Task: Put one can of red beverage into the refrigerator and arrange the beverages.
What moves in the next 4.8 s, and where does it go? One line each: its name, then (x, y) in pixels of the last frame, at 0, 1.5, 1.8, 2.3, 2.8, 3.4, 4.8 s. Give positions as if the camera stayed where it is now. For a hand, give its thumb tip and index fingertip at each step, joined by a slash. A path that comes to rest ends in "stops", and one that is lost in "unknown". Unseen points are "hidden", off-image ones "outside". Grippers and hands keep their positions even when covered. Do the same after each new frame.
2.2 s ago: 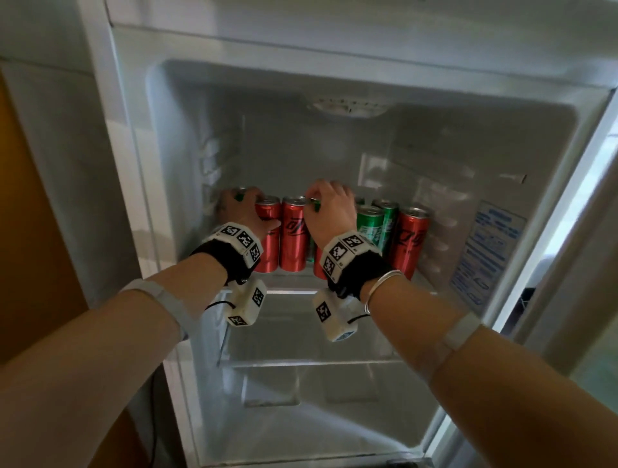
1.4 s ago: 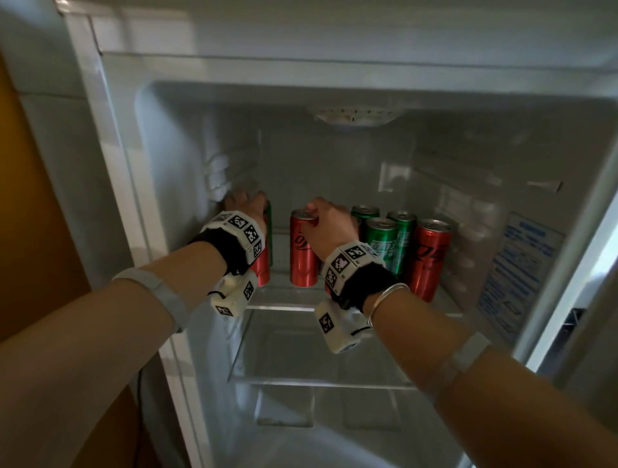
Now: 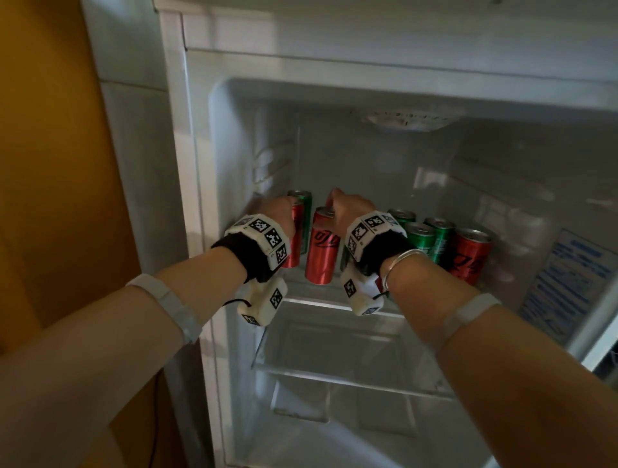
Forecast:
red cola can: (323, 245) (298, 247) (290, 255) (290, 256) (292, 249) (291, 244) (286, 260)
red cola can: (378, 281) (341, 280) (344, 283) (332, 257) (318, 232) (314, 223) hidden
green soda can: (345, 253) (345, 253) (345, 253) (345, 253) (345, 253) (345, 253) (309, 232)
left hand: (292, 218)/(301, 215) (309, 233)/(299, 208) (292, 219)/(294, 208) (291, 232)/(301, 211) (295, 221)/(305, 209) (288, 225)/(305, 197) (299, 220)/(301, 198)
right hand: (312, 223)/(329, 208) (340, 256)/(327, 259) (342, 271)/(321, 261) (327, 272)/(322, 241) (312, 219)/(330, 206) (305, 207)/(332, 191) (302, 215)/(314, 196)

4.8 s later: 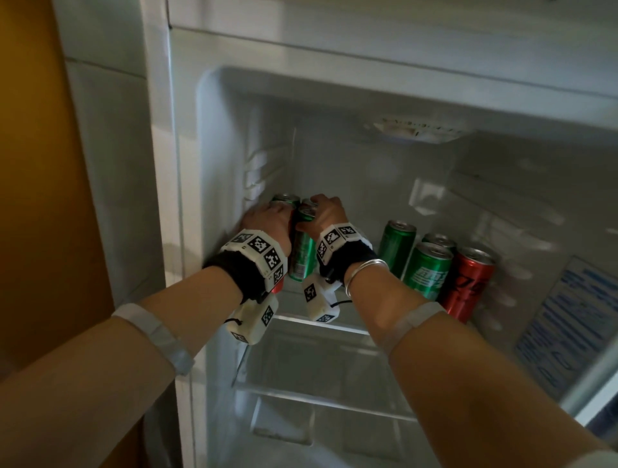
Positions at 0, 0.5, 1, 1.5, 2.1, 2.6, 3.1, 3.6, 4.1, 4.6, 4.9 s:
green soda can: (303, 245) (311, 212) stops
green soda can: (395, 247) (379, 250) (363, 253) (303, 263) stops
green soda can: (426, 273) (426, 273) (426, 273) (426, 273) (408, 287) (401, 284) (371, 268) (340, 240) (340, 208) stops
green soda can: (439, 245) (439, 245) (439, 245) (439, 245) (439, 245) (439, 245) (439, 245) (439, 245) (439, 245) (419, 282) (363, 261)
left hand: (292, 230)/(295, 205) (297, 233)/(299, 208) (295, 238)/(298, 215) (293, 228)/(298, 209) (318, 248)/(310, 209) (316, 245)/(313, 209) stops
right hand: (295, 224)/(308, 203) (372, 254)/(380, 219) (360, 245)/(374, 221) (292, 238)/(307, 214) (405, 242)/(413, 233) (402, 251)/(414, 232) (367, 239)/(371, 223) (337, 219)/(339, 201) (353, 207)/(359, 198) (431, 272)/(430, 237) (362, 247)/(368, 224)

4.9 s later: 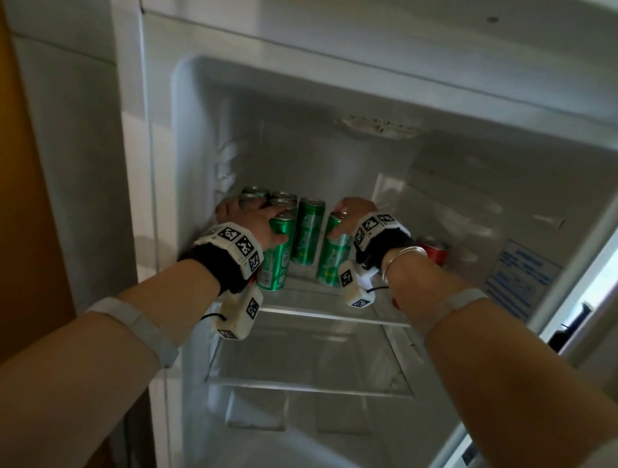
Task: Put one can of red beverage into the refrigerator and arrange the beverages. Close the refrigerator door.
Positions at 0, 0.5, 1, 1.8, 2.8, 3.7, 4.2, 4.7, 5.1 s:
green soda can: (334, 250) (307, 239) (306, 239) (310, 209) (310, 209) (310, 209) hidden hidden hidden
red cola can: (429, 259) (429, 259) (429, 259) (414, 278) (304, 254) stops
left hand: (290, 234)/(286, 199) (288, 235)/(285, 200) (289, 235)/(285, 200) (289, 235)/(284, 200) (285, 242)/(284, 202) (309, 322)/(318, 289) outside unknown
right hand: (332, 237)/(337, 215) (299, 225)/(321, 193) (293, 258)/(310, 219) (411, 270)/(411, 248) (298, 237)/(319, 198) (348, 323)/(360, 295) outside unknown

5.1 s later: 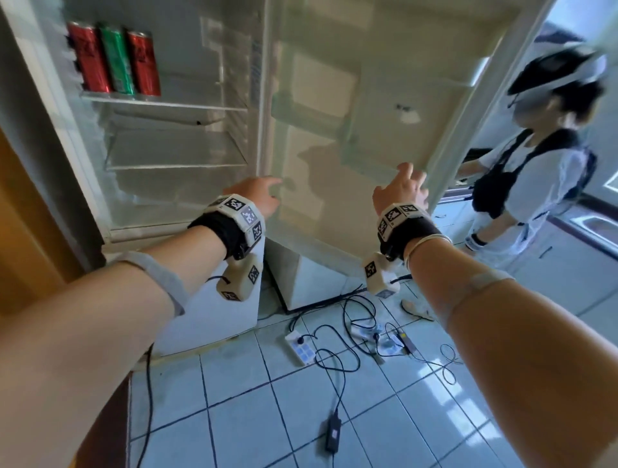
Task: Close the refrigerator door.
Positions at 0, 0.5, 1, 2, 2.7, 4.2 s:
white refrigerator door: (377, 116) (364, 121) (355, 119) (302, 118) (223, 91) (217, 87)
left hand: (277, 195)/(280, 175) (300, 203)/(299, 185) (274, 207)/(272, 195) (163, 232)/(167, 218) (28, 220)/(38, 209) (35, 131)/(38, 123)
right hand: (386, 189)/(403, 168) (425, 196)/(413, 185) (375, 212)/(374, 189) (322, 201)/(303, 120) (105, 159)/(63, 118) (94, 114)/(80, 66)

